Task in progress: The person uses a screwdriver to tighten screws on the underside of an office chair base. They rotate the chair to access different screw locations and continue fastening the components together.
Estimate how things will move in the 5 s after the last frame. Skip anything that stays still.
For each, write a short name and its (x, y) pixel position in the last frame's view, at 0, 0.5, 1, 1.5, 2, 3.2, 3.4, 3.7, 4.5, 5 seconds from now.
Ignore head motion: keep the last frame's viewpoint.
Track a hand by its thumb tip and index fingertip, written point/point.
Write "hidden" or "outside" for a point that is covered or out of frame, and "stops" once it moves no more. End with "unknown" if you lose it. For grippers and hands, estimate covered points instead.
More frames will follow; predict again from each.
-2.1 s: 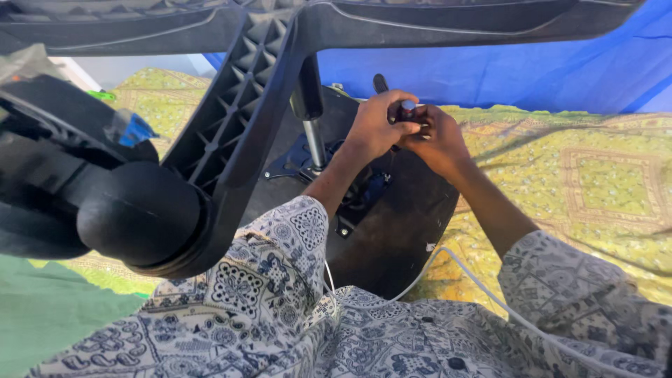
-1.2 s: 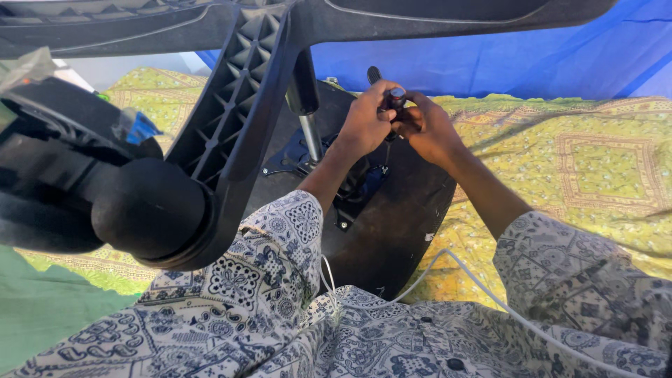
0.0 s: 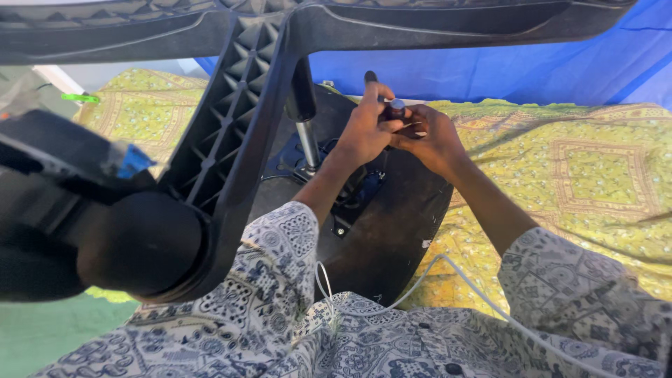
left hand: (399, 124)/(395, 98) (401, 118)/(402, 98) (397, 125)/(401, 102) (412, 126)/(407, 101) (411, 125)/(404, 99) (409, 121)/(403, 104) (404, 123)/(401, 100) (398, 125)/(403, 98) (401, 124)/(395, 99) (413, 128)/(400, 103)
right hand: (390, 140)/(396, 117) (394, 129)/(394, 114) (392, 165)/(396, 148) (389, 177)/(390, 169) (385, 178)/(388, 170) (382, 180)/(395, 173) (383, 177)/(393, 159) (399, 135)/(396, 119) (388, 134)/(395, 104) (390, 129)/(402, 118)

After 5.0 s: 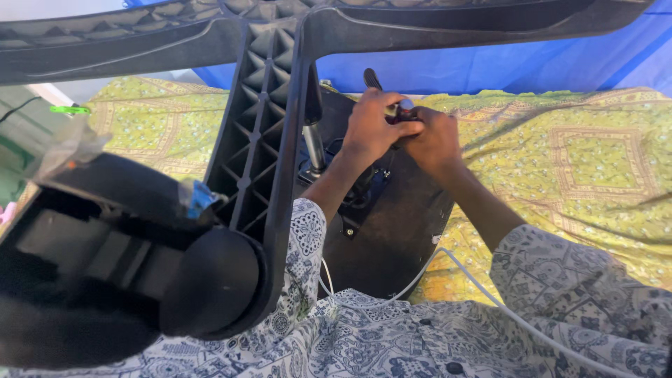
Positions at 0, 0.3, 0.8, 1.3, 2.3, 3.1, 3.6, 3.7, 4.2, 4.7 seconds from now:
left hand: (418, 129)/(404, 104) (411, 131)/(411, 105) (410, 131)/(422, 106) (402, 122)/(411, 98) (399, 122)/(404, 96) (399, 124)/(405, 98) (404, 126)/(414, 100) (404, 126)/(416, 99) (408, 126)/(416, 100) (427, 128)/(417, 105)
right hand: (394, 131)/(407, 120) (395, 132)/(410, 123) (397, 181)/(395, 167) (392, 182)/(403, 175) (393, 183)/(405, 179) (397, 179)/(407, 168) (403, 161)/(404, 152) stops

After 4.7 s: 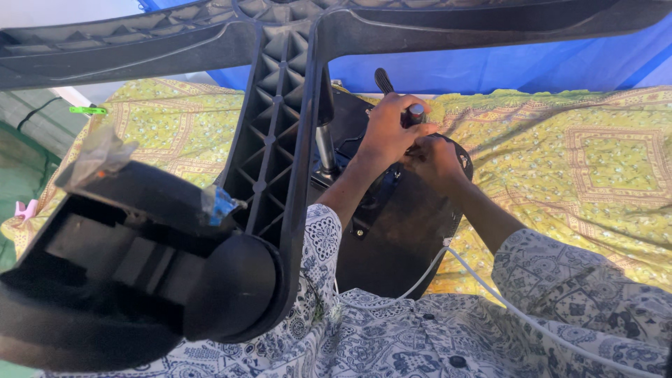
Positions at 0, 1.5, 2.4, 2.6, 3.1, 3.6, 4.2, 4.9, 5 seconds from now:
left hand: (432, 129)/(423, 106) (430, 135)/(422, 107) (427, 148)/(420, 120) (424, 139)/(425, 120) (422, 148)/(414, 125) (414, 133)/(416, 119) (424, 141)/(426, 130) (427, 147)/(431, 135) (424, 141)/(428, 126)
right hand: (402, 162)/(406, 153) (411, 136)/(425, 126) (417, 127)/(432, 111) (417, 127)/(444, 119) (405, 128)/(431, 116) (412, 122)/(405, 104) (415, 127)/(448, 134) (411, 116)/(435, 138) (421, 119)/(445, 137)

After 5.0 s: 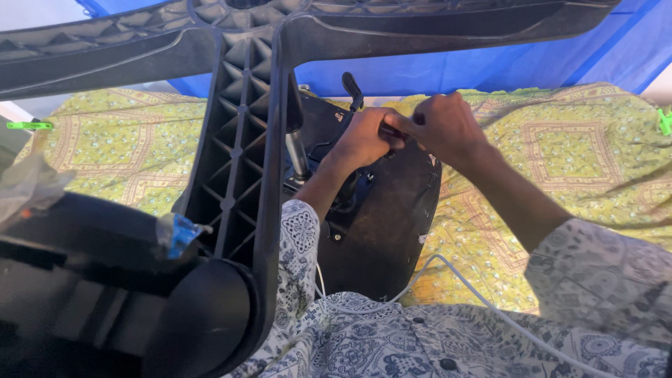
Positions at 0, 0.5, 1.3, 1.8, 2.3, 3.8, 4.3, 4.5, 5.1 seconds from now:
screwdriver with dark red handle: (396, 134) (391, 135) (388, 135) (385, 135) (390, 134) (379, 130) (389, 134) stops
left hand: (400, 144)/(403, 129) (404, 152)/(396, 134) (401, 149)/(394, 135) (399, 148)/(394, 131) (394, 145)/(395, 126) (382, 136)/(377, 108) (392, 133)/(393, 111) (396, 130)/(396, 109) (406, 134)/(399, 110)
right hand: (395, 123)/(419, 139) (383, 130)/(401, 114) (375, 130)/(402, 121) (385, 132)/(397, 113) (389, 134)/(385, 113) (385, 187)/(385, 167) (379, 186)/(385, 178) stops

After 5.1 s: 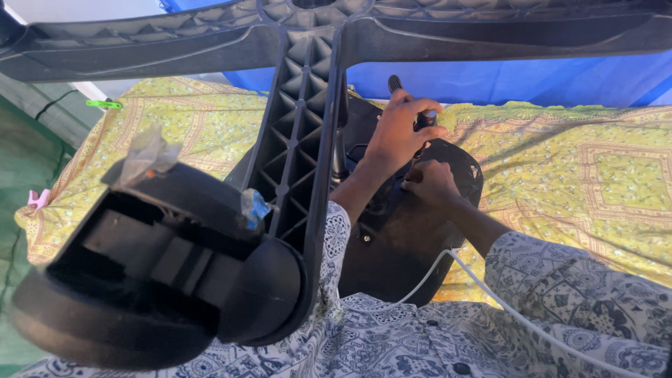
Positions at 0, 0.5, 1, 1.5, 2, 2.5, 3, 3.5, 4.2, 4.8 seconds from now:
left hand: (440, 135)/(436, 111) (432, 124)/(429, 101) (429, 125)/(432, 101) (431, 128)/(433, 104) (419, 129)/(439, 105) (440, 130)/(435, 105) (422, 127)/(428, 99) (425, 131)/(421, 114) (442, 132)/(441, 114) (435, 122)/(431, 106)
right hand: (404, 186)/(408, 179) (405, 185)/(410, 177) (404, 186)/(413, 180) (406, 189)/(410, 179) (416, 175)/(421, 157) (415, 161)/(418, 146) (418, 149)/(415, 127) (418, 150)/(417, 133) (406, 182)/(406, 171) (403, 179)/(408, 171)

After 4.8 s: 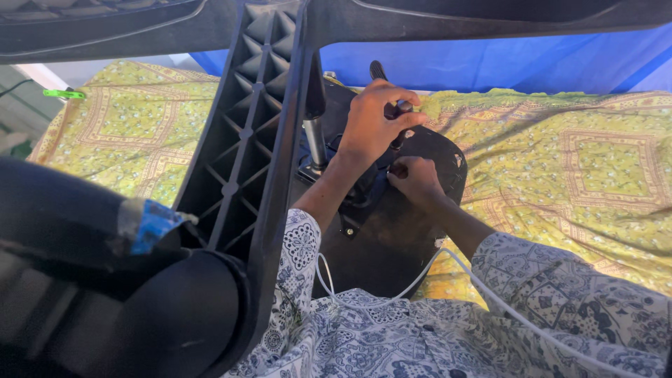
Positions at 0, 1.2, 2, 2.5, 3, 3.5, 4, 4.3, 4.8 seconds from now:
left hand: (419, 117)/(415, 100) (409, 105)/(406, 98) (410, 107)/(414, 93) (409, 111)/(410, 91) (410, 108)/(402, 92) (405, 104)/(406, 93) (408, 109)/(403, 94) (410, 113)/(409, 95) (420, 113)/(413, 99)
right hand: (388, 177)/(394, 168) (386, 177)/(392, 168) (385, 176)/(393, 168) (385, 178)/(392, 170) (386, 178)/(390, 168) (387, 179)/(390, 168) (387, 180)/(392, 171) (385, 181)/(393, 172) (389, 157)/(392, 149)

